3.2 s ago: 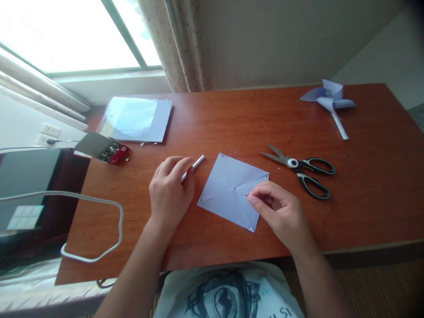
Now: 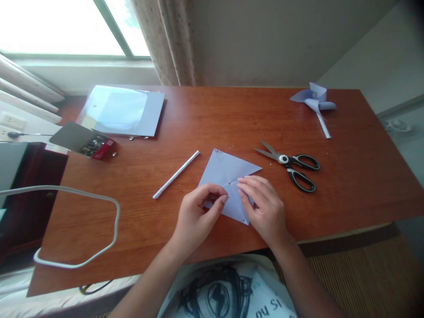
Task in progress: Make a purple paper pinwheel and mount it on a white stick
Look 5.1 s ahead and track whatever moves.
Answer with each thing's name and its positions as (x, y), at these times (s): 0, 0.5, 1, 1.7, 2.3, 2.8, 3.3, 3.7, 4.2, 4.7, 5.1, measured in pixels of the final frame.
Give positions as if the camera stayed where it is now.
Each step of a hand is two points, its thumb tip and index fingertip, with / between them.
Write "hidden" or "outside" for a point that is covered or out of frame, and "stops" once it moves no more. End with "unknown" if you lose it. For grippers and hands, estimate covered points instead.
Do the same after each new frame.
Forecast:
purple paper square with diagonal cuts: (229, 183) (230, 184) (230, 184) (242, 182) (238, 175) (236, 179) (234, 187) stops
small metal pin: (227, 196) (228, 197) (227, 195) (180, 182) (190, 187) (192, 186) (196, 188) (197, 188) (200, 189) stops
left hand: (227, 199)/(227, 200) (227, 198)/(227, 200) (227, 197)/(226, 199) (182, 185)/(179, 185) (190, 188)/(189, 188) (191, 189)/(189, 189) (195, 189)/(193, 190) (198, 190)/(195, 191) (202, 190)/(199, 192) stops
right hand: (244, 192)/(234, 186) (260, 187)/(262, 171) (258, 186)/(263, 171) (273, 178)/(273, 179) (267, 187)/(272, 170) (224, 226)/(223, 200) (258, 184)/(264, 167) (257, 179)/(265, 161) (246, 176)/(264, 157) (247, 173)/(259, 157) (244, 177)/(250, 157)

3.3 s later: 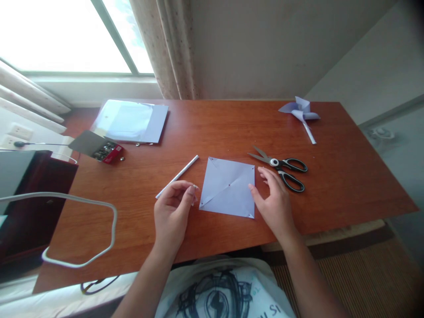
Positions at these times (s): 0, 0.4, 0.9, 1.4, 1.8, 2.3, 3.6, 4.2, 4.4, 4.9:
purple paper square with diagonal cuts: (229, 185) (229, 185) (229, 185) (228, 184) (227, 185) (227, 185) (238, 201) (233, 211) (231, 211) (217, 203)
left hand: (195, 187)/(193, 189) (197, 188)/(195, 190) (201, 188)/(198, 190) (202, 190)/(199, 191) (202, 190)/(199, 191) (201, 190)/(199, 190) (227, 205)/(229, 209) (222, 203)/(222, 212) (223, 203)/(223, 212) (221, 206)/(219, 200)
right hand: (252, 184)/(257, 169) (251, 181)/(258, 164) (241, 178)/(257, 161) (242, 176)/(252, 161) (240, 179)/(245, 161) (240, 181)/(247, 171) (263, 195)/(262, 196) (265, 212)/(260, 212) (263, 212)/(258, 215) (250, 219)/(241, 220)

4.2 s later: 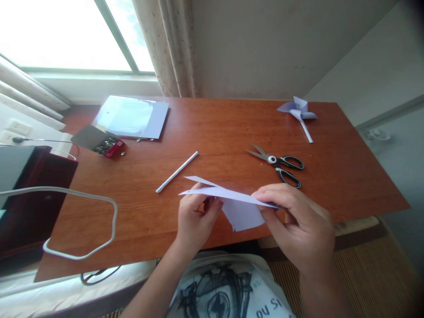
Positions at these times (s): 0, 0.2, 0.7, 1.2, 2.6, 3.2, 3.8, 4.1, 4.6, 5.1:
purple paper square with diagonal cuts: (231, 200) (229, 200) (216, 194) (220, 180) (222, 185) (221, 179) (217, 171) (218, 167) (222, 163) (215, 160)
left hand: (221, 197)/(220, 206) (221, 197)/(221, 206) (219, 200)/(217, 194) (215, 199)/(210, 187) (208, 192)/(208, 188) (208, 186)/(205, 182) (200, 179)/(203, 182) (202, 173)/(207, 172) (206, 168)/(211, 172) (200, 166)/(205, 163)
right hand: (261, 203)/(257, 203) (260, 204)/(255, 205) (247, 210)/(238, 210) (243, 214)/(231, 217) (232, 216)/(224, 219) (226, 218)/(224, 211) (208, 204)/(201, 184) (212, 200)/(202, 190) (211, 195)/(207, 198) (224, 192)/(222, 197)

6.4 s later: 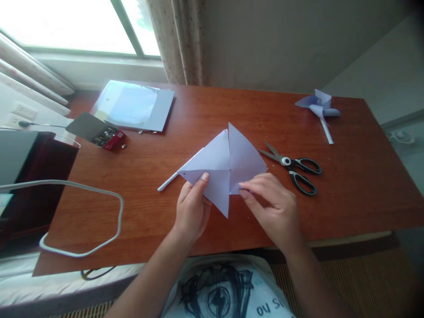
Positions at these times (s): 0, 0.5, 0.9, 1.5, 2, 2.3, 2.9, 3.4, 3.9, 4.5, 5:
purple paper square with diagonal cuts: (229, 170) (231, 172) (230, 174) (228, 177) (228, 178) (229, 178) (230, 179) (231, 179) (228, 178) (234, 181) (236, 182)
left hand: (211, 172)/(211, 170) (216, 176)/(214, 175) (227, 183)/(220, 175) (229, 183)/(220, 176) (230, 183)/(220, 179) (230, 184)/(219, 180) (230, 185)/(222, 182) (232, 187)/(225, 180) (230, 185)/(219, 171) (232, 185)/(223, 173) (233, 186)/(225, 179)
right hand: (243, 191)/(238, 190) (244, 182)/(242, 183) (242, 184)/(239, 186) (238, 186)/(236, 190) (238, 188)/(236, 192) (239, 188)/(236, 192) (237, 185)/(238, 193) (239, 184)/(240, 192) (235, 185)/(236, 193) (274, 180)/(272, 168) (278, 190)/(271, 189)

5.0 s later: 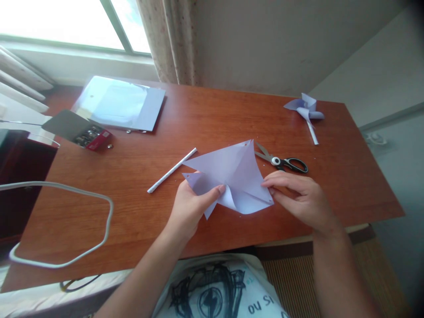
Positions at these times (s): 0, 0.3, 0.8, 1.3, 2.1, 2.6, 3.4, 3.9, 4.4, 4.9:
right hand: (269, 189)/(261, 189) (265, 189)/(260, 189) (243, 186)/(241, 188) (238, 185)/(239, 189) (235, 183)/(236, 187) (233, 183)/(236, 188) (232, 183)/(234, 187) (233, 183)/(234, 188) (250, 171)/(246, 164) (241, 163)/(239, 157)

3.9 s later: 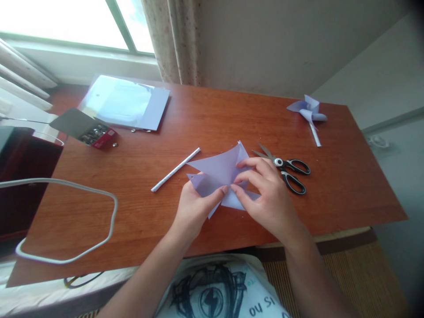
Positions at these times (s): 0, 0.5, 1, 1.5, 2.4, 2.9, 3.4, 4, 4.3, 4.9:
right hand: (236, 183)/(238, 188) (254, 171)/(250, 164) (245, 163)/(243, 158) (247, 161)/(242, 159) (247, 160)/(255, 147) (247, 158)/(251, 140) (251, 154)/(252, 141) (247, 178)/(241, 176) (237, 193)/(226, 192) (236, 187)/(232, 188)

